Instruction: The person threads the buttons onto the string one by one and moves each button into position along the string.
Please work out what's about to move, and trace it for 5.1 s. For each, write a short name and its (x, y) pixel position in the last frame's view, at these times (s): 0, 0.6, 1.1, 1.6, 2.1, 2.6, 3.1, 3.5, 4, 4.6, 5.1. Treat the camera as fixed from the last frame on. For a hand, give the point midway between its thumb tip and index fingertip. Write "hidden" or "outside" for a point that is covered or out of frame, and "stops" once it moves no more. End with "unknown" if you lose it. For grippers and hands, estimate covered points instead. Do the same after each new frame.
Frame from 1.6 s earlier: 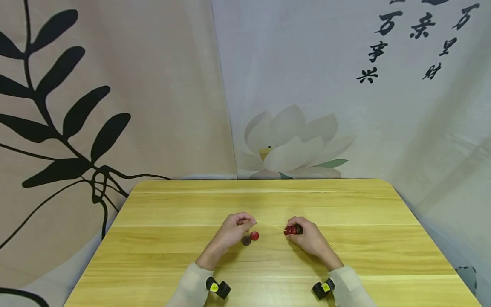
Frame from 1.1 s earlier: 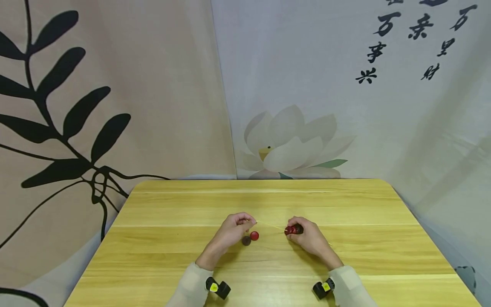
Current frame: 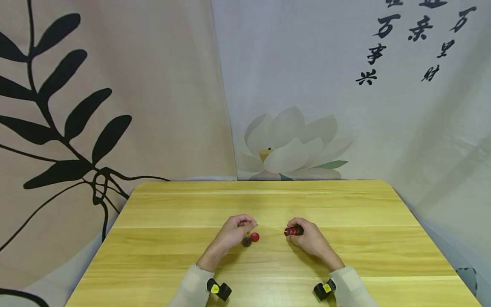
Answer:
yellow string: (273, 229) (273, 228) (272, 227) (267, 228) (264, 228) (264, 227) (262, 227) stops
left hand: (252, 223) (252, 224) (252, 224) (253, 225) (252, 226) (252, 225) (251, 225) (250, 225) (246, 224) (241, 229) (241, 233)
right hand: (283, 233) (279, 228) (271, 223) (266, 225) (259, 225) (259, 227) (259, 229) stops

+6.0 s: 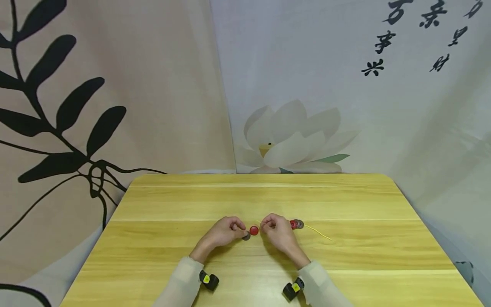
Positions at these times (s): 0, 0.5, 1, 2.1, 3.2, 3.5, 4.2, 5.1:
yellow string: (260, 224) (260, 225) (261, 225) (261, 224) (262, 222) (264, 221) (267, 218) (267, 217)
gray-brown button: (246, 235) (247, 235) (247, 235) (246, 235) (247, 227) (248, 224) (250, 219) (257, 214)
left hand: (242, 231) (241, 234) (241, 235) (241, 233) (240, 226) (240, 223) (243, 219) (250, 215)
right hand: (258, 226) (258, 226) (259, 227) (260, 227) (260, 222) (262, 221) (264, 218) (265, 218)

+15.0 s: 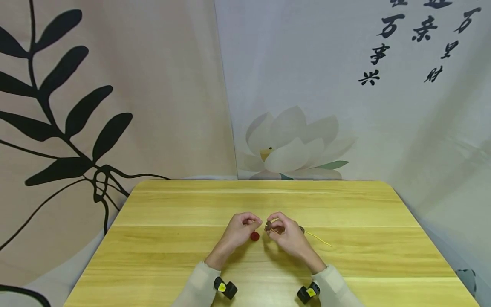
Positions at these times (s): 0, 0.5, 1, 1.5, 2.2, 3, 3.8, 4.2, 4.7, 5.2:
yellow string: (275, 229) (275, 229) (278, 229) (279, 228) (283, 227) (287, 226) (288, 224) (288, 223) (276, 225) (275, 227)
gray-brown button: (269, 225) (269, 226) (271, 225) (273, 224) (274, 224) (278, 223) (281, 224) (282, 225) (283, 227) (286, 230)
right hand: (263, 228) (264, 228) (265, 226) (267, 226) (269, 225) (273, 224) (275, 226) (276, 227) (277, 228) (279, 232)

